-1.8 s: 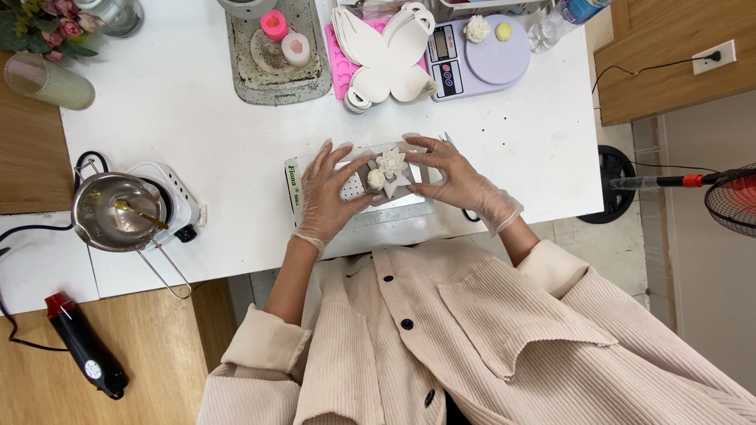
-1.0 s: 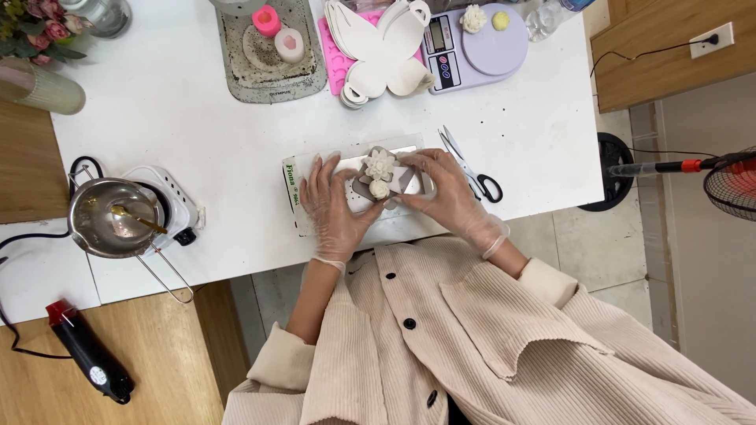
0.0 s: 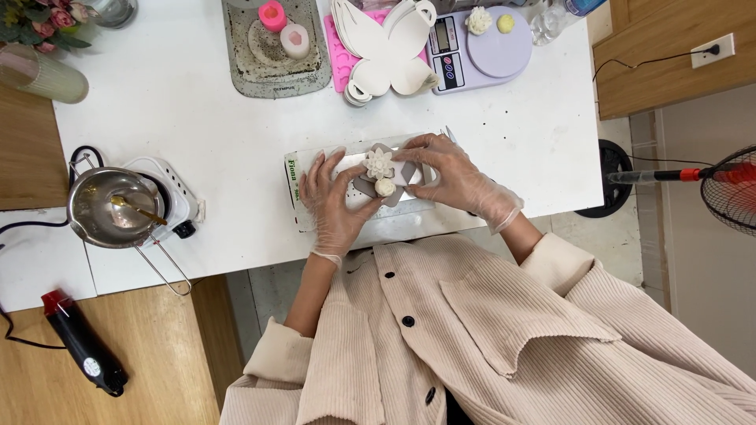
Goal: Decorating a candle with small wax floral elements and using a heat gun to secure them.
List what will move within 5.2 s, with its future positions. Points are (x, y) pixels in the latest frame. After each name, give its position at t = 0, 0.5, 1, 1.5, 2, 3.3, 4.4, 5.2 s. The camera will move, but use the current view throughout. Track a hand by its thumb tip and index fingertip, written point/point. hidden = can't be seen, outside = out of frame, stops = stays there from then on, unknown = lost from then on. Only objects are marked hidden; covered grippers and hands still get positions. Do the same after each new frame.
star-shaped candle on gray square base: (382, 176) (381, 178) (383, 182) (377, 177) (375, 180) (372, 177) (372, 175) (364, 172)
large white wax dahlia flower: (379, 163) (371, 169) (372, 180) (370, 188) (370, 191) (367, 190) (358, 185) (351, 182)
small yellow wax flower: (506, 22) (506, 22) (506, 22) (506, 22) (506, 22) (506, 22) (507, 29) (509, 38)
left hand: (385, 202)/(365, 172) (387, 203)/(358, 179) (390, 210)/(356, 191) (385, 214)/(345, 192) (385, 211)/(357, 181) (377, 209)/(355, 179) (368, 207)/(330, 172) (363, 203)/(323, 173)
right hand: (410, 196)/(395, 161) (411, 194)/(389, 163) (426, 187)/(424, 160) (415, 160)/(401, 144) (405, 172)/(390, 159) (403, 178)/(387, 163) (502, 35)/(506, 20) (506, 41)/(514, 19)

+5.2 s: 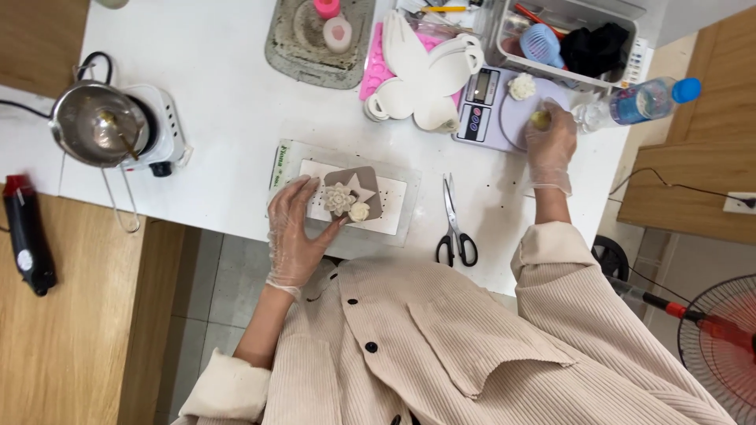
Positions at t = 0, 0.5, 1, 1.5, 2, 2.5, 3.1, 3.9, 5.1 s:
small yellow wax flower: (539, 119) (536, 128) (518, 138) (441, 142) (400, 166) (389, 169) (373, 187) (363, 190) (367, 196)
left hand: (342, 222)/(314, 180) (346, 223)/(316, 179) (345, 226)/(319, 183) (343, 225)/(324, 182) (347, 222)/(334, 181) stops
right hand: (536, 120)/(550, 104) (530, 128)/(539, 118) (513, 141)/(526, 128) (451, 144)/(462, 132) (416, 169)/(420, 158) (404, 169)/(407, 158) (388, 185)/(390, 176) (382, 186)/(381, 179) (387, 186)/(381, 178)

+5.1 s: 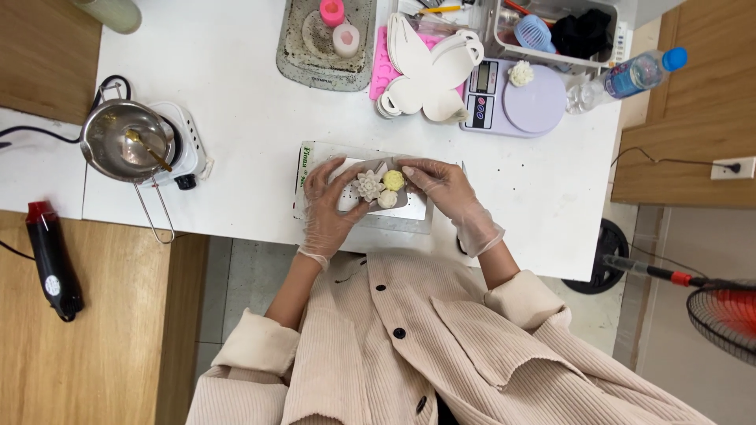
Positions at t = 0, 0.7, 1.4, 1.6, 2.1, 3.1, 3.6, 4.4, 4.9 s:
large white wax dahlia flower: (369, 184) (362, 185) (370, 174) (374, 172) (373, 166) (381, 179) stops
small yellow wax flower: (393, 179) (388, 186) (396, 186) (403, 181) (394, 178) (531, 113) (530, 101) stops
steel melting pot with wire handle: (125, 141) (125, 141) (125, 141) (125, 141) (125, 141) (125, 141) (162, 140) (355, 118) (358, 119)
small gold spoon: (148, 150) (148, 150) (148, 150) (148, 150) (148, 150) (148, 150) (187, 151) (387, 105) (404, 142)
left hand: (368, 209)/(359, 169) (363, 208)/(354, 170) (362, 198)/(370, 159) (360, 194)/(371, 158) (362, 189)/(371, 153) (161, 216)/(180, 208) (210, 203)/(223, 210) (360, 213)/(359, 223) (358, 213)/(353, 222)
right hand: (408, 171)/(399, 165) (397, 179)/(392, 170) (395, 206)/(390, 171) (400, 195)/(401, 169) (396, 192)/(396, 165) (521, 116)/(539, 110) (462, 140)/(471, 113) (430, 126)/(419, 119) (451, 137)/(430, 141)

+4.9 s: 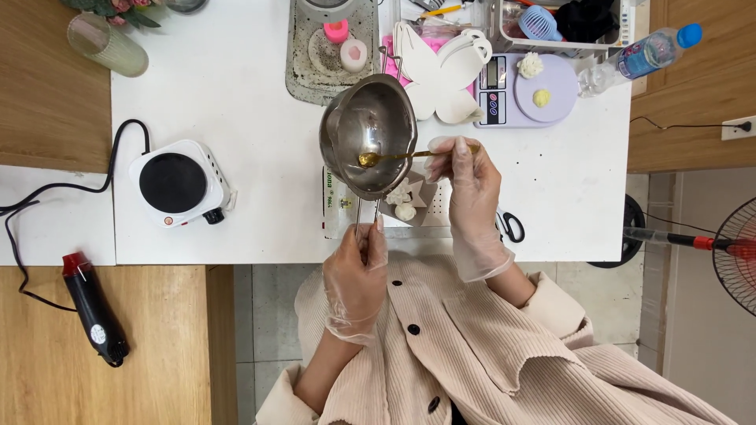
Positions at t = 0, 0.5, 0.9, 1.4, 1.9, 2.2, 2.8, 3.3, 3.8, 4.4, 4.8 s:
steel melting pot with wire handle: (369, 137) (263, 148) (192, 174) (221, 161) (225, 160) (238, 153) (372, 156) (310, 146) (217, 159) (291, 154) (311, 152)
small gold spoon: (416, 153) (464, 171) (460, 192) (458, 196) (457, 190) (454, 194) (430, 163) (466, 176) (466, 193) (456, 179) (350, 166)
left hand: (379, 228)/(375, 238) (294, 222)/(304, 232) (239, 230)/(249, 255) (260, 223)/(269, 245) (265, 224)/(273, 245) (275, 225)/(282, 246) (365, 237)/(359, 253) (323, 230)/(323, 244) (249, 233)/(254, 254) (310, 232)/(312, 249) (316, 232)/(316, 250)
right hand: (463, 144)/(441, 149) (508, 160)/(486, 167) (500, 186)/(481, 192) (491, 193)/(474, 197) (489, 189)/(474, 192) (479, 194)/(468, 197) (467, 162)/(449, 164) (509, 164)/(486, 173) (496, 191)/(480, 195) (483, 177)/(468, 180) (420, 156)/(416, 126)

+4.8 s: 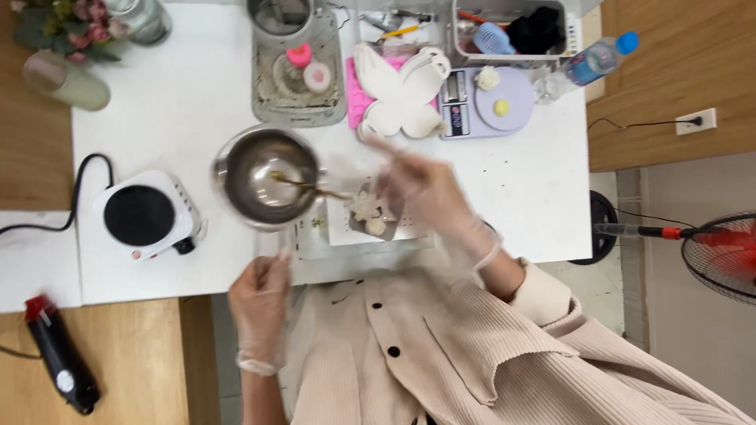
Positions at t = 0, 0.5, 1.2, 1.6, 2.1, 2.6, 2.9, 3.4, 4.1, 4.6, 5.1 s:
star-shaped candle on gray square base: (374, 213) (374, 213) (374, 213) (374, 213) (358, 204) (361, 205) stops
small yellow wax flower: (501, 107) (501, 107) (500, 110) (393, 201) (366, 210) (367, 211) (369, 211) (372, 211) stops
steel melting pot with wire handle: (268, 176) (105, 233) (114, 208) stops
small gold spoon: (310, 187) (130, 222) (138, 197) stops
left hand: (285, 254)/(287, 272) (158, 268)/(166, 278) (150, 259)/(127, 279) (323, 255)/(269, 221) (380, 239)/(356, 198) (374, 235)/(355, 199) (375, 236)/(346, 195) (368, 235)/(344, 195) (377, 237)/(358, 204) (377, 235)/(367, 212) (377, 234)/(367, 212)
right hand: (381, 170)/(376, 141) (490, 115)/(508, 107) (505, 106)/(513, 101) (426, 192)/(424, 183) (391, 213)/(391, 200) (389, 212)/(390, 200) (388, 211)/(388, 202) (388, 213)/(390, 205) (386, 211)/(390, 204) (383, 210)/(391, 196) (380, 209)/(391, 195)

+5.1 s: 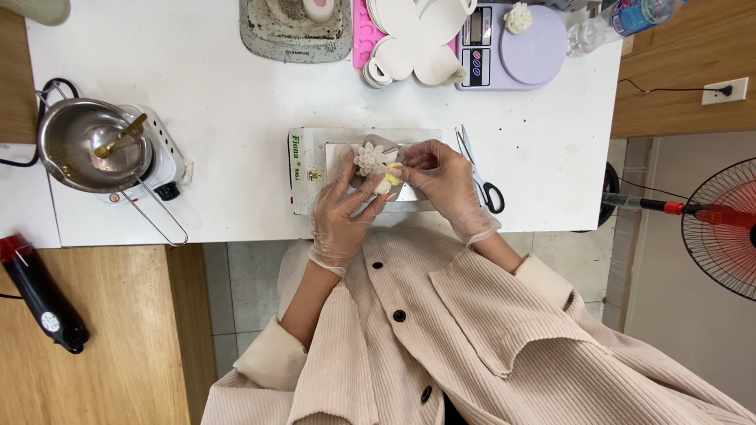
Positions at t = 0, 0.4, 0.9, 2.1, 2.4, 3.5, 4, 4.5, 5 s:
star-shaped candle on gray square base: (379, 164) (379, 166) (382, 169) (387, 171) (394, 172) (394, 172) (394, 172) (401, 164) (401, 156)
large white wax dahlia flower: (370, 157) (370, 157) (370, 157) (430, 113) (451, 126) (463, 137) (477, 145) (481, 172) (487, 165)
small yellow wax flower: (393, 174) (394, 171) (397, 174) (409, 172) stops
left hand: (390, 200)/(382, 175) (392, 198)/(381, 169) (393, 201)/(372, 159) (389, 205)/(359, 150) (391, 208)/(356, 149) (123, 311)/(95, 312) (48, 354)/(58, 347) (411, 201)/(401, 164) (405, 191)/(398, 164)
right hand: (396, 172)/(408, 157) (398, 172)/(408, 157) (403, 171)/(410, 157) (441, 103)/(411, 108) (474, 128)/(414, 125) (471, 135)/(466, 128) (491, 136)/(480, 124) (493, 166)/(484, 155) (496, 163)/(488, 152)

